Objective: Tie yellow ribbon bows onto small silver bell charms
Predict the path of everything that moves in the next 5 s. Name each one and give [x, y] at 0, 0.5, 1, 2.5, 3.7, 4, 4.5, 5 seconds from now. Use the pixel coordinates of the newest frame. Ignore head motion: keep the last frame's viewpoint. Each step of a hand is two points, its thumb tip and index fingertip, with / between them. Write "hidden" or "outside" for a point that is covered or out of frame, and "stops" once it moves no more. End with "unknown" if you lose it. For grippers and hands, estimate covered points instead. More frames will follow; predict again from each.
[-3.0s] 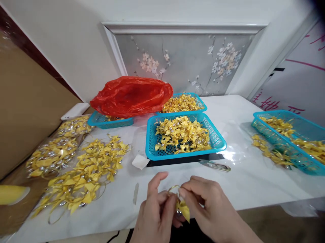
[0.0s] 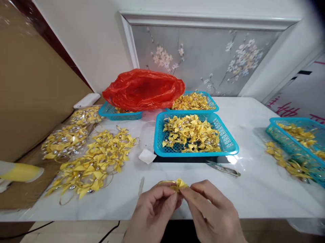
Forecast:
gold hoop with yellow bow and silver bell: [178, 186] [178, 189] [179, 192] [177, 188] [172, 195] [174, 195] [171, 194] [180, 193]
sewing needle with yellow thread: hidden hidden hidden [185, 189] [214, 193] [226, 194] [235, 192] [191, 191]
left hand: [179, 193]/[184, 204] [176, 186]/[175, 202] [176, 185]/[176, 202] [172, 178]/[172, 192] [166, 186]/[165, 201] [162, 186]/[161, 199] [159, 184]/[161, 192] [174, 188]/[176, 200]
right hand: [190, 195]/[179, 190] [193, 194]/[180, 193] [192, 195]/[180, 196] [193, 196]/[185, 194] [219, 194]/[214, 194] [232, 198]/[229, 200] [244, 199]/[241, 202] [206, 195]/[190, 189]

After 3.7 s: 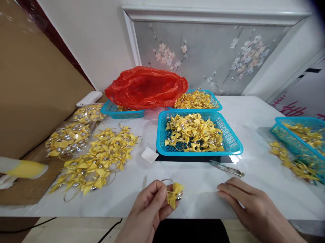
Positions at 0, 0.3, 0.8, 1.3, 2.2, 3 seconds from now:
gold hoop with yellow bow and silver bell: [175, 194] [177, 193] [174, 192] [183, 192] [178, 187] [175, 187]
sewing needle with yellow thread: [217, 192] [229, 193] [239, 191] [194, 190] hidden hidden
left hand: [169, 185]/[168, 199] [165, 184]/[164, 197] [162, 182]/[164, 191] [177, 187]/[179, 199] [170, 180]/[172, 192] [164, 179]/[163, 189]
right hand: [222, 193]/[217, 193] [236, 198]/[232, 199] [248, 199]/[245, 201] [210, 195]/[194, 188] [203, 207]/[193, 211] [226, 201]/[222, 199]

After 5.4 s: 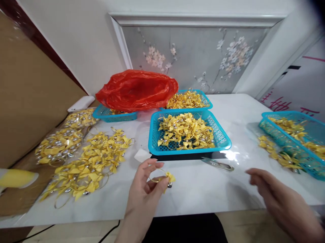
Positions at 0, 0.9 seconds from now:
gold hoop with yellow bow and silver bell: [168, 180] [182, 186]
metal thread snips: [218, 165] [207, 187]
left hand: [169, 174]/[155, 160] [180, 190]/[183, 185]

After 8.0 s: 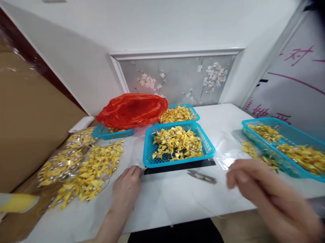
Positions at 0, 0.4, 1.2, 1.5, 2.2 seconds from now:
sewing needle with yellow thread: hidden hidden [187, 196] [182, 184] [176, 189]
left hand: [139, 173]/[141, 175] [140, 175]/[144, 175] [163, 191]/[175, 195] [174, 196]/[175, 211] [186, 218]/[187, 238]
right hand: [235, 181]/[224, 176] [202, 204]/[199, 208] [188, 193]/[191, 207] [186, 193]/[186, 204] [182, 199]/[179, 211]

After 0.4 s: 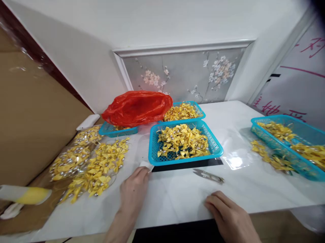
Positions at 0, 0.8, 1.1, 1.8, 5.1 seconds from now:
sewing needle with yellow thread: hidden [194, 195] [188, 182] [182, 187] [236, 165]
left hand: [145, 172]/[149, 172] [170, 190]/[181, 194] [181, 195]/[182, 210] [193, 218]/[195, 238] [168, 143]/[165, 143]
right hand: [208, 203]/[205, 206] [195, 193]/[198, 206] [193, 192]/[193, 203] [189, 198]/[186, 210] [244, 182]/[233, 171]

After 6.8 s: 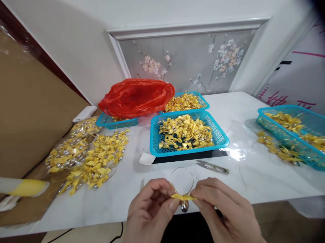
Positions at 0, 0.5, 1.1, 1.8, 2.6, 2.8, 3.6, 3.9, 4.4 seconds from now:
gold hoop with yellow bow and silver bell: [184, 198] [187, 204] [184, 194] [181, 201] [183, 196] [182, 193] [180, 194] [178, 193] [180, 195]
left hand: [178, 196]/[173, 190] [186, 201]/[174, 183] [177, 184]/[178, 189] [176, 188]/[175, 188] [184, 198]/[176, 188] [182, 197]/[174, 184] [173, 193]/[176, 201] [169, 193]/[171, 191] [181, 199]/[174, 187]
right hand: [200, 197]/[191, 200] [188, 183]/[191, 204] [196, 176]/[192, 198] [181, 204]/[197, 225] [190, 192]/[194, 215] [187, 189]/[191, 207] [185, 189]/[189, 207] [190, 196]/[180, 198] [187, 192]/[185, 207]

